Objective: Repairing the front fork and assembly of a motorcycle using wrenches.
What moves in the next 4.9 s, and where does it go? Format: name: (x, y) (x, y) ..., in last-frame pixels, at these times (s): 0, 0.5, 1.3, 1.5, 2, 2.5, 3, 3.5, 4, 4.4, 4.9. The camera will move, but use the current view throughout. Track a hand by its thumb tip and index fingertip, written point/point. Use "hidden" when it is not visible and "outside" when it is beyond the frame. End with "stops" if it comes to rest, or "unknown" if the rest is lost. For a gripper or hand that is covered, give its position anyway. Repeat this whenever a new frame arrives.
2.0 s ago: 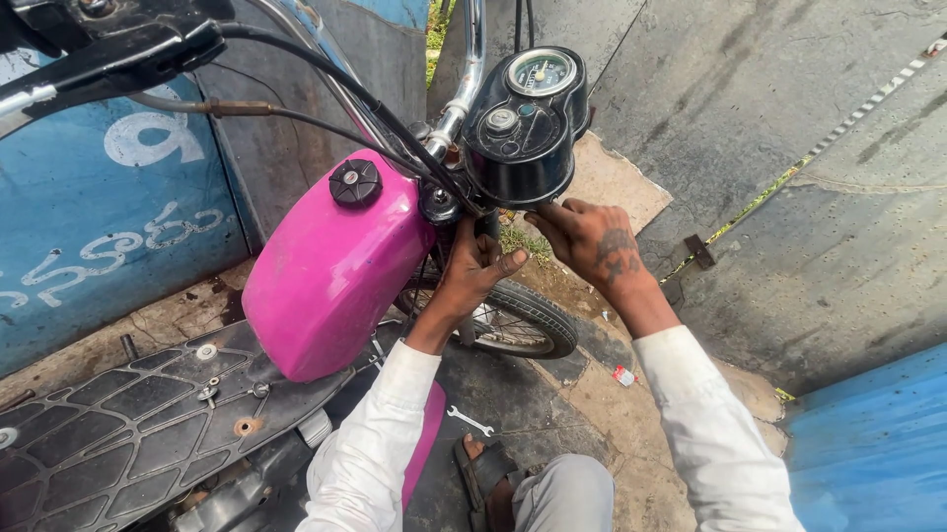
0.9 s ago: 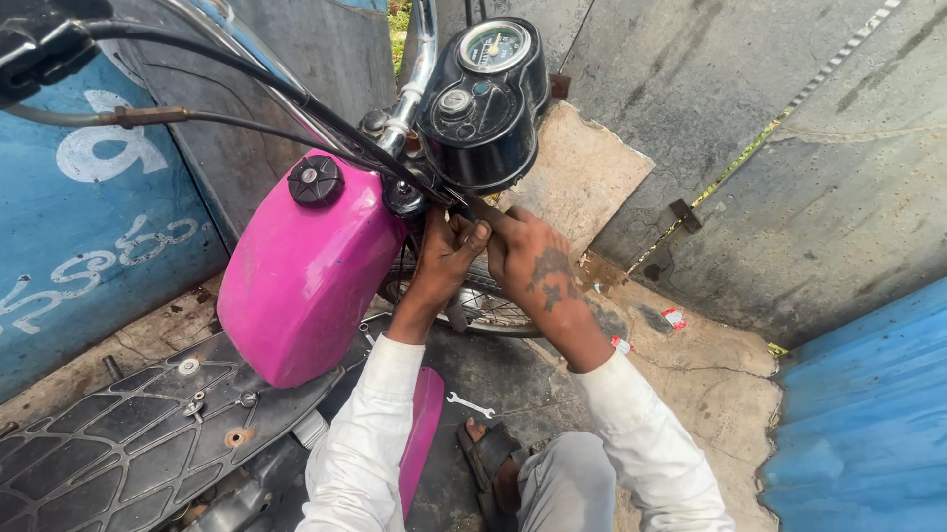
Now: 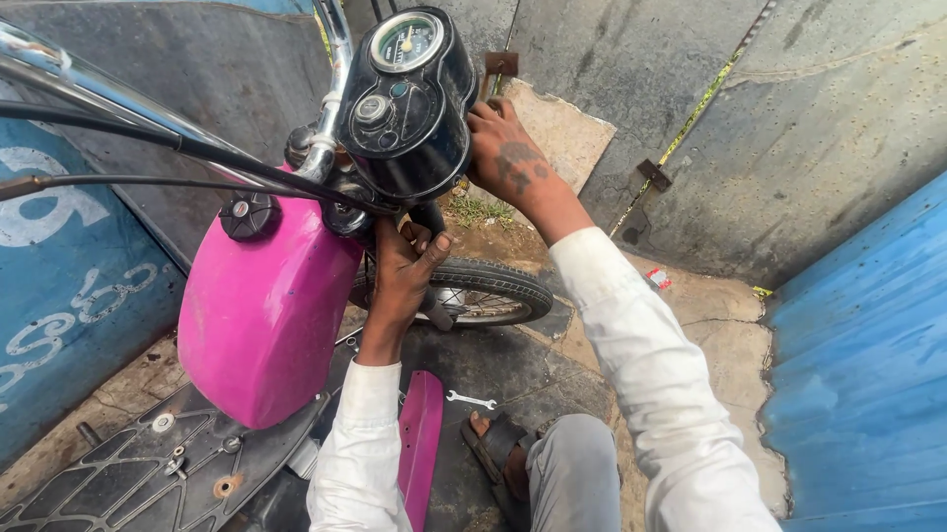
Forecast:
silver combination wrench: hidden hidden hidden hidden hidden (481, 168) (441, 221) (452, 216) (463, 212) (420, 215) hidden
left hand: (456, 240)/(414, 190) (450, 242)/(412, 197) (445, 239)/(409, 189) (447, 237)/(414, 191) (448, 240)/(408, 191) (457, 245)/(413, 191) (445, 238)/(408, 184) (443, 234)/(416, 193) (437, 231)/(419, 201) (426, 230)/(411, 196) (441, 235)/(409, 191)
right hand: (458, 160)/(457, 155) (442, 214)/(442, 202) (452, 202)/(443, 172) (454, 167)/(455, 163) (455, 143)/(449, 132) (459, 186)/(460, 175) (460, 240)/(440, 190) (459, 160)/(451, 149) (453, 220)/(425, 189) (446, 251)/(418, 198) (455, 199)/(442, 183)

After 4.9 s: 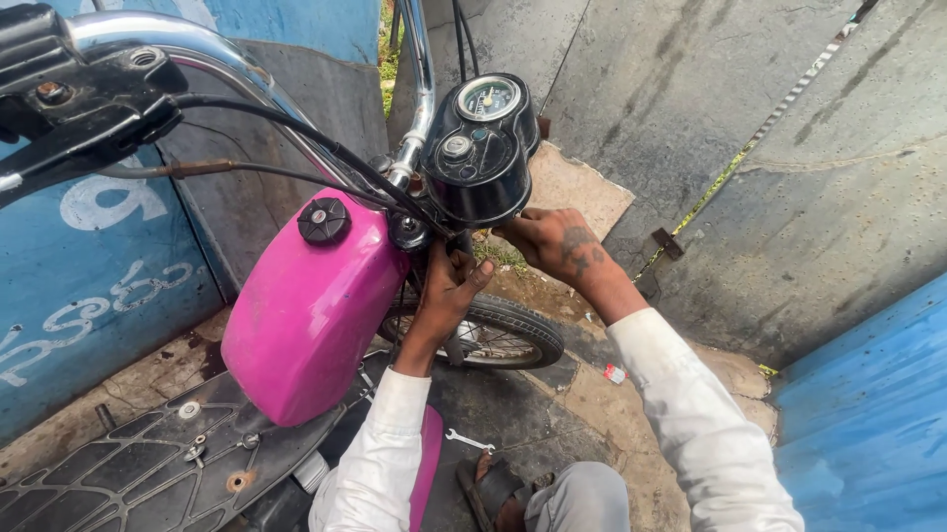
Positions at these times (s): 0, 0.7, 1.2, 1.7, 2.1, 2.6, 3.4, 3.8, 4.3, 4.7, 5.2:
silver combination wrench: hidden hidden hidden hidden hidden (516, 254) (517, 243) (517, 237) (483, 264) stops
left hand: (492, 263)/(463, 223) (501, 270)/(467, 225) (500, 264)/(471, 225) (508, 266)/(471, 220) (518, 261)/(468, 217) (500, 292)/(449, 227) (479, 286)/(447, 223) (465, 273)/(449, 224) (450, 267)/(450, 230) (460, 264)/(455, 228) (448, 266)/(454, 231)
right hand: (506, 234)/(496, 219) (511, 216)/(508, 210) (499, 194)/(486, 177) (520, 206)/(524, 201) (517, 201)/(521, 198) (483, 255)/(493, 233) (507, 210)/(511, 203) (493, 249)/(493, 231) (500, 291)/(483, 238) (509, 215)/(516, 217) (494, 291)/(471, 244)

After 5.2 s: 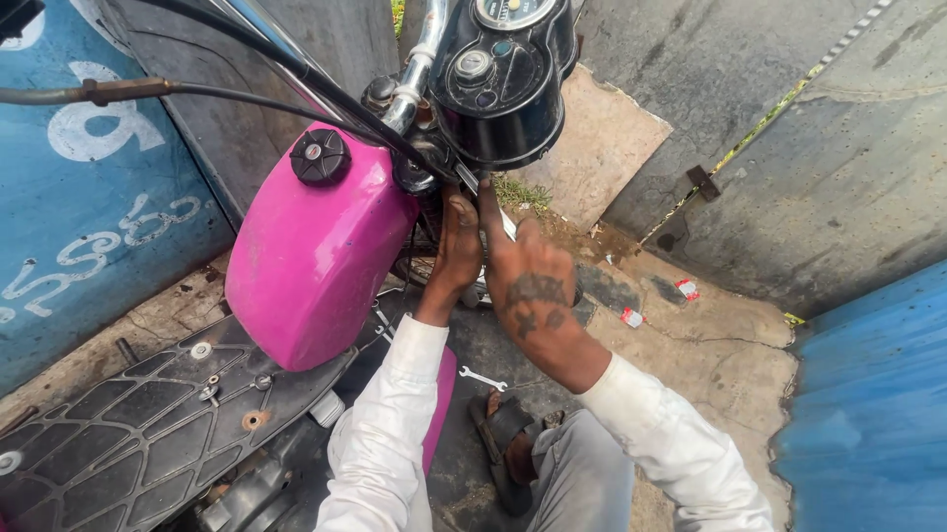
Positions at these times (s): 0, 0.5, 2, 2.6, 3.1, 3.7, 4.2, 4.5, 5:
silver combination wrench: (491, 207) (500, 196) hidden (486, 183) hidden hidden hidden hidden (559, 101)
left hand: (457, 206)/(465, 166) (444, 208)/(465, 163) (483, 213)/(467, 156) (460, 213)/(469, 167) (459, 207)/(465, 163) (453, 205)/(469, 165) (460, 207)/(464, 159) (470, 203)/(469, 159) (479, 213)/(468, 159)
right hand: (508, 236)/(484, 182) (516, 229)/(492, 172) (514, 124)/(511, 115) (519, 213)/(511, 178) (492, 198)/(473, 168) (485, 196)/(470, 172) (499, 183)/(480, 160) (516, 151)/(508, 132) (503, 138)/(503, 114)

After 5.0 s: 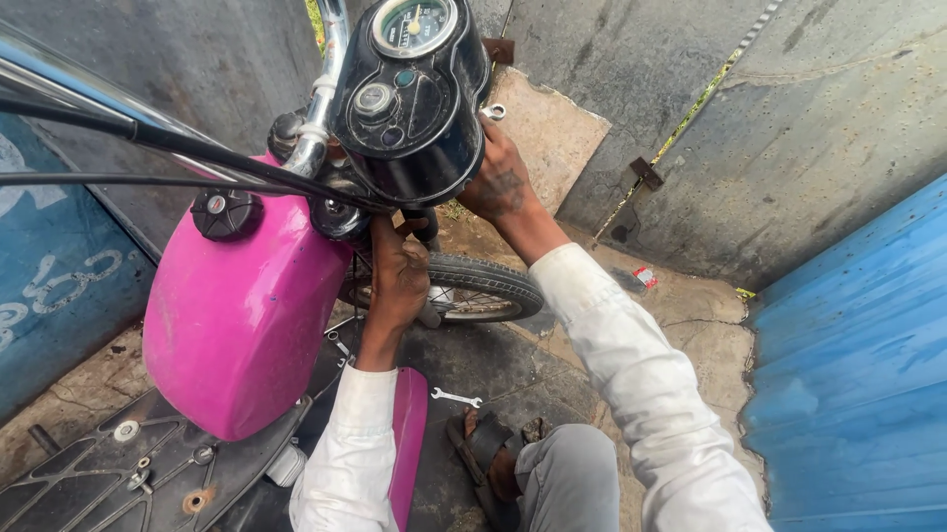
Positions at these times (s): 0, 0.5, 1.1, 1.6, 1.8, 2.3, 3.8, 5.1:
silver combination wrench: (488, 114) (507, 122) (414, 206) (487, 158) (514, 140) hidden hidden hidden
right hand: (435, 158)/(431, 133) (452, 165)/(447, 152) (448, 239)/(436, 193) (449, 174)/(441, 160) (450, 175)/(446, 163) (448, 217)/(419, 179) (449, 166)/(452, 163) (446, 182)/(444, 168)

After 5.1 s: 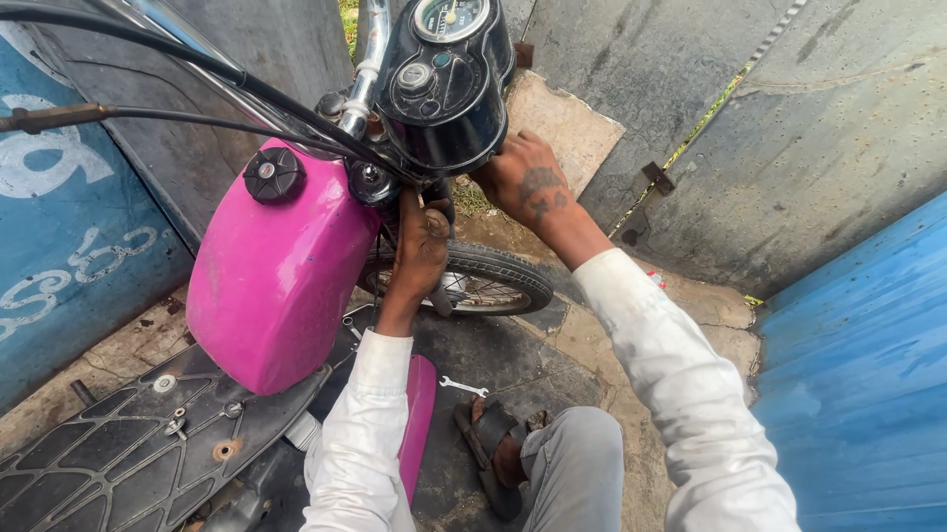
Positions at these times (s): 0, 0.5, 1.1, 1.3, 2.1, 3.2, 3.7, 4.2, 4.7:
left hand: (433, 216)/(428, 164) (440, 216)/(424, 166) (435, 214)/(426, 167) (440, 216)/(431, 166) (439, 216)/(427, 169) (476, 234)/(432, 178) (429, 241)/(426, 169) (449, 234)/(427, 171) (446, 227)/(428, 166)
right hand: (470, 168)/(468, 156) (471, 176)/(468, 166) (472, 206)/(454, 167) (466, 184)/(458, 163) (471, 206)/(455, 169) (473, 191)/(463, 174) (465, 223)/(447, 162) (470, 137)/(465, 126) (483, 150)/(483, 151)

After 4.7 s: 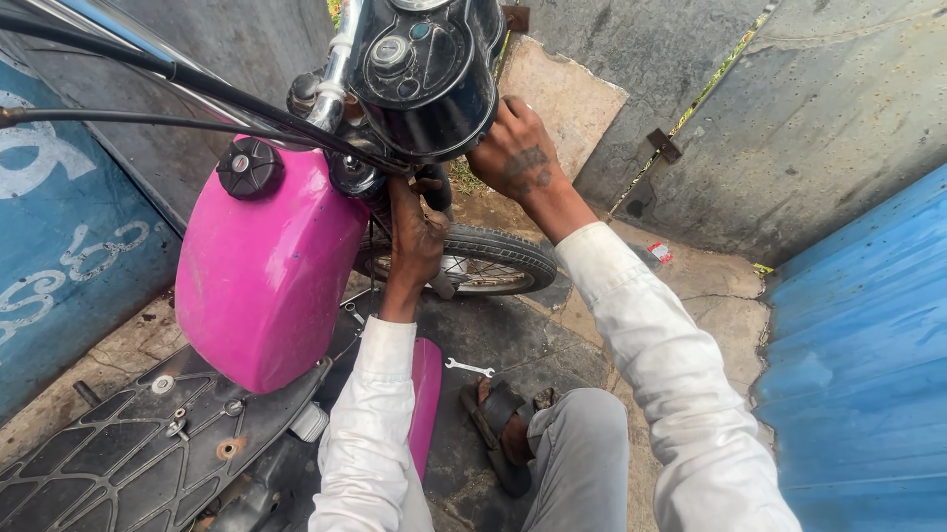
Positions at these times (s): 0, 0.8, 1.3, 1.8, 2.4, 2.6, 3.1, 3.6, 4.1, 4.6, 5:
silver combination wrench: hidden (451, 186) hidden hidden (536, 108) (542, 115) (444, 182) (436, 176) (428, 171) (432, 167) hidden
right hand: (474, 130)/(474, 132) (471, 210)/(440, 148) (459, 123)/(449, 104) (475, 132)/(470, 125) (485, 136)/(478, 127) (481, 143)/(479, 133) (465, 208)/(433, 148) (464, 127)/(453, 117) (461, 192)/(450, 163) (461, 177)/(446, 139) (464, 123)/(458, 106)

